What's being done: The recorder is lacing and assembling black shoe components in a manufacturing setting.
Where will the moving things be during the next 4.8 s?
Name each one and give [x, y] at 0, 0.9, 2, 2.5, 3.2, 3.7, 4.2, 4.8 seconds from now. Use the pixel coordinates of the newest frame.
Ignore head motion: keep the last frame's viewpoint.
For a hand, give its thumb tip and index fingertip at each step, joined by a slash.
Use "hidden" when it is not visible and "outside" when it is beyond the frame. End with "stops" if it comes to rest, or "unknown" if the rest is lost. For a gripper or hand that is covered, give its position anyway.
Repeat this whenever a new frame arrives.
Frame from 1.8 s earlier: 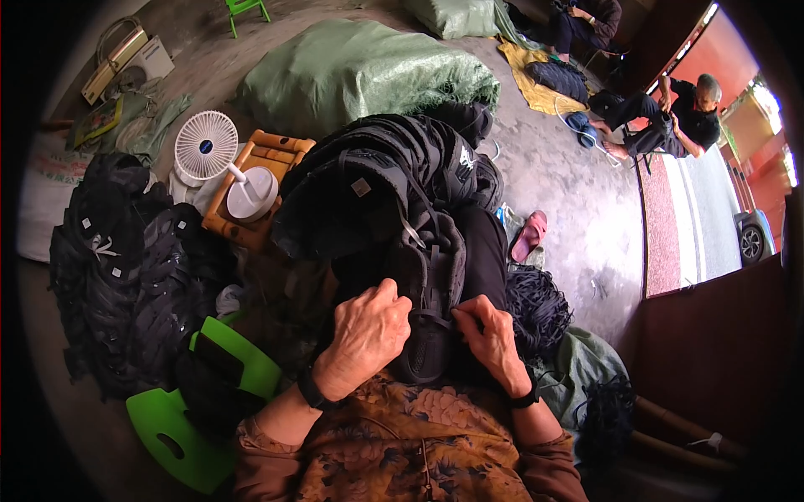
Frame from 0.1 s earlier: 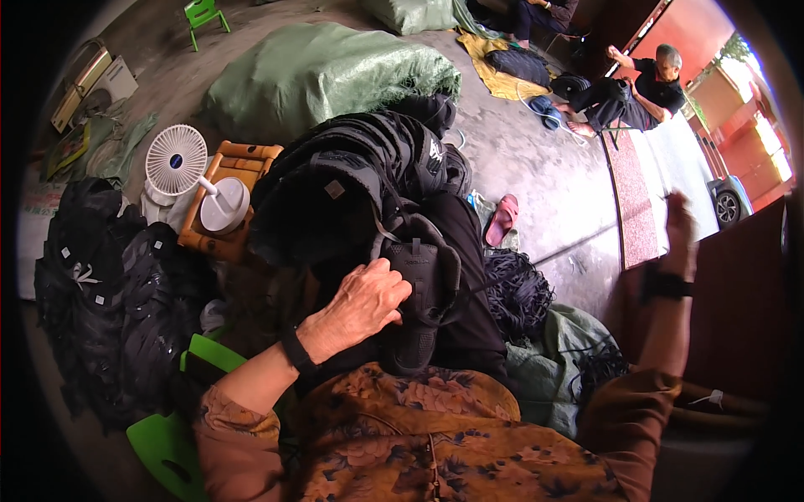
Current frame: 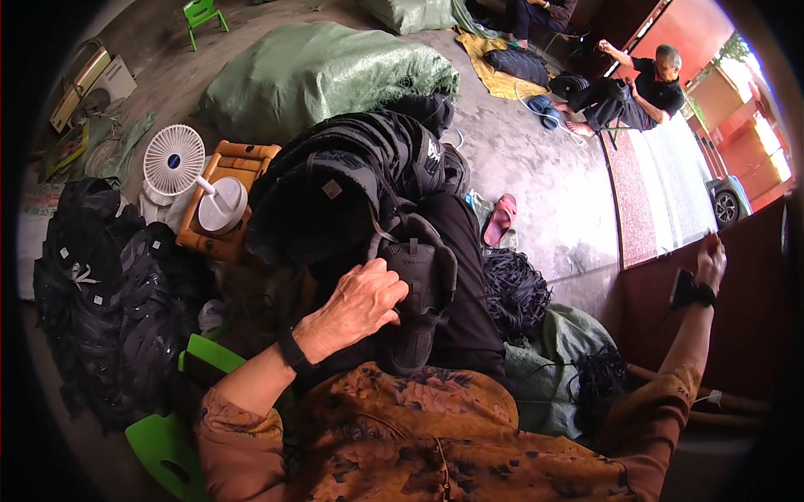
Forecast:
black shoe upper: [417, 291] [399, 292] [398, 297] [410, 290] [408, 289] [408, 289] [408, 289] [403, 293]
black shoelace: [565, 279] [443, 308] [417, 281] [542, 235] [587, 258] [391, 295] [401, 312] [404, 309]
left hand: [387, 318]/[390, 302] [418, 326]/[416, 318] [421, 263]/[413, 281] [388, 311]/[405, 288] [468, 301]/[480, 262] [155, 247]/[159, 240] [175, 282]/[182, 278] [368, 306]/[366, 300]
right hand: [710, 244]/[705, 237] [472, 287]/[463, 293] [430, 296]/[420, 292] [690, 176]/[676, 159] unknown

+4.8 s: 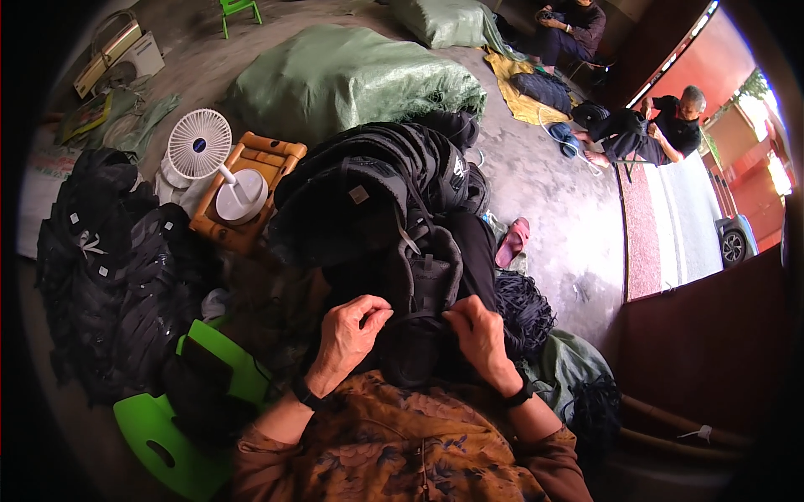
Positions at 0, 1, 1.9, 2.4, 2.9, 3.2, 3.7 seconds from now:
black shoe upper: [421, 304] [427, 308] [428, 303] [427, 304] [432, 303] [436, 300] [440, 294]
black shoelace: [421, 319] [434, 328] [440, 312] [437, 307] [442, 315] [444, 315] [473, 269]
left hand: [386, 311]/[386, 306] [405, 315]/[404, 315] [404, 311]/[400, 310] [409, 324]/[409, 316] [419, 324]/[422, 317] [424, 328]/[423, 318] [434, 327]/[433, 323]
right hand: [449, 313]/[458, 314] [452, 323]/[457, 323] [465, 317]/[460, 298] [446, 313]/[451, 308] [450, 318]/[450, 313] [452, 311]/[451, 310] [497, 222]/[496, 223]

